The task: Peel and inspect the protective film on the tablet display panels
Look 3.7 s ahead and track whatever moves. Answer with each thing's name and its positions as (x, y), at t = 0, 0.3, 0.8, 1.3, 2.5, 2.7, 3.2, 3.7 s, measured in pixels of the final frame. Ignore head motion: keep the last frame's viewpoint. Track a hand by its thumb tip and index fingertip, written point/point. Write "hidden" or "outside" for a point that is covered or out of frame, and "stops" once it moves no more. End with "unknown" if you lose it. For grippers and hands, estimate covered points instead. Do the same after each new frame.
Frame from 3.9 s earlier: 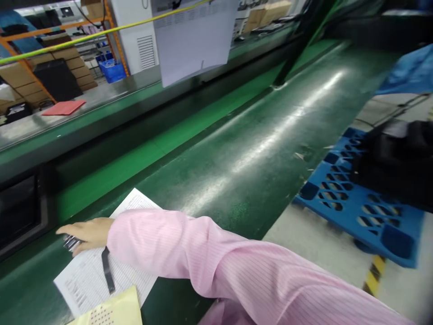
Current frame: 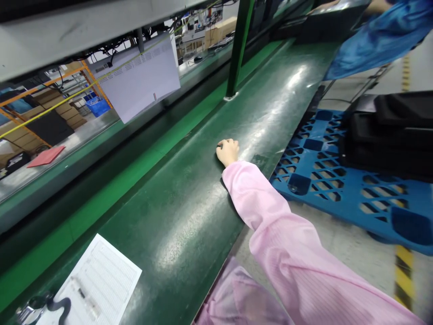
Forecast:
right hand: (214, 145)/(221, 144) (214, 145)/(221, 143) (214, 145)/(221, 143) (214, 145)/(220, 143) (220, 147)/(226, 146) (222, 148)/(228, 143) (203, 162)/(203, 156) (148, 218)/(145, 214)

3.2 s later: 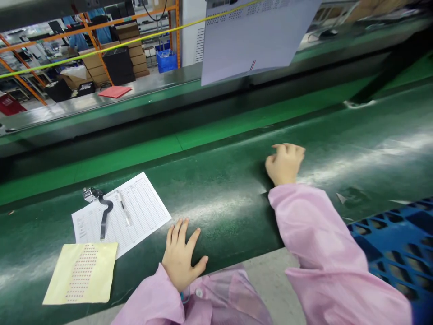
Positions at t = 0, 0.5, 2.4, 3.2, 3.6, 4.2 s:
left hand: (200, 253)/(199, 230) (214, 266)/(204, 235) (180, 227)/(178, 209) (182, 230)/(177, 212) stops
right hand: (268, 155)/(272, 149) (185, 177)/(182, 172) (162, 177)/(156, 169) unknown

